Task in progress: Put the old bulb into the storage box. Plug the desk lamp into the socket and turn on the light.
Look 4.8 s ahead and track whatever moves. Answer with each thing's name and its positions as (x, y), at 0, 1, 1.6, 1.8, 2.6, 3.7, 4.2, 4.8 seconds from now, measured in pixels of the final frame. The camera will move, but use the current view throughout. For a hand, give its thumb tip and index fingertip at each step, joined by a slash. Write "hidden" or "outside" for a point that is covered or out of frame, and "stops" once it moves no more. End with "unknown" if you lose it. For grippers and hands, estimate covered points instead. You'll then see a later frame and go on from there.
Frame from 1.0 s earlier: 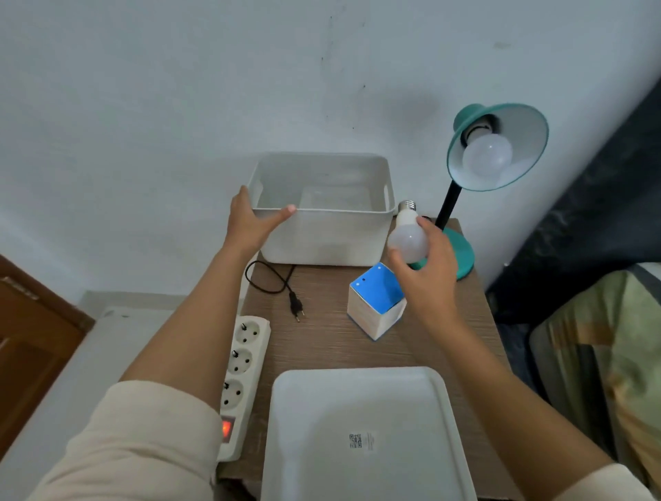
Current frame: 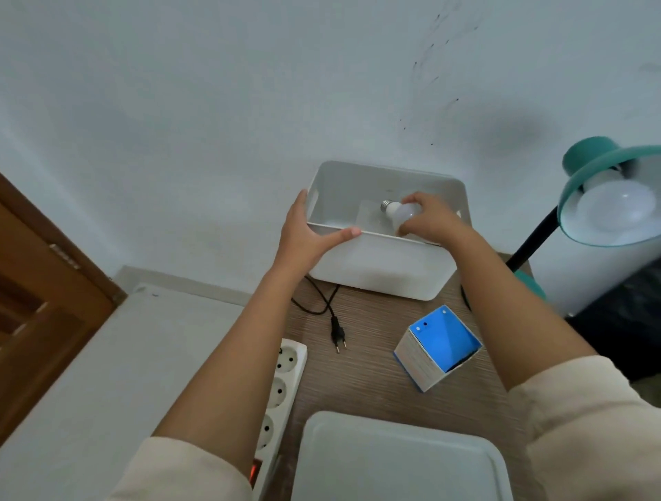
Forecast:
white plastic box lid: (401, 467) (401, 467) (387, 451) (386, 451) (412, 296) (385, 200) stops
left hand: (358, 229)/(304, 188) (361, 348)/(335, 312) outside/(287, 486) outside/(288, 487) (360, 343)/(317, 296) (336, 192)/(321, 189) (325, 198)/(316, 210) (305, 394)/(270, 365)
right hand: (394, 231)/(400, 201) (475, 319)/(479, 301) outside outside (536, 358)/(568, 312) (454, 213)/(462, 219) (451, 224)/(461, 230) (340, 329)/(335, 325)

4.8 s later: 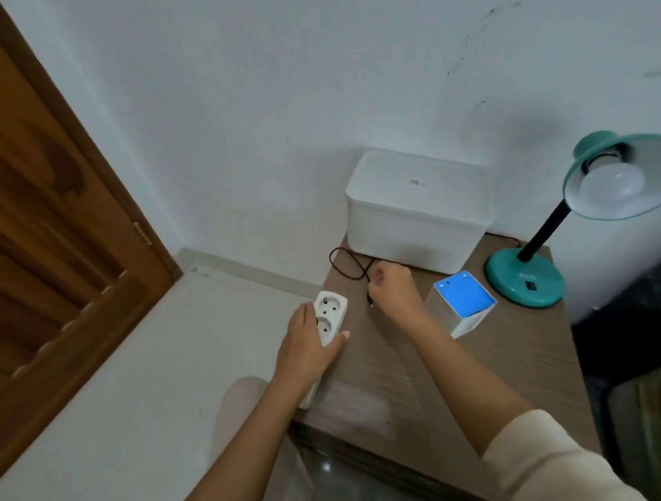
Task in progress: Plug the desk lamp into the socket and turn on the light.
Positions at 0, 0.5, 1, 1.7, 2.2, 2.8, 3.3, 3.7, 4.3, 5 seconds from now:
black lamp plug with cord: (370, 295) (357, 277) (331, 299) stops
left hand: (349, 326)/(320, 307) (341, 333)/(306, 298) (340, 333)/(305, 299) (339, 333)/(311, 304) (338, 333)/(318, 314) (509, 272)/(482, 250) (543, 295)/(513, 266) (535, 290)/(491, 261) (527, 292)/(491, 260) (528, 291)/(492, 261)
right hand: (378, 283)/(374, 281) (353, 274)/(353, 265) (333, 302)/(327, 292) (336, 305)/(325, 301) (339, 305)/(334, 303) (549, 295)/(564, 275) (574, 305)/(588, 299) (537, 278)/(560, 281) (535, 280)/(568, 272) (536, 279)/(560, 272)

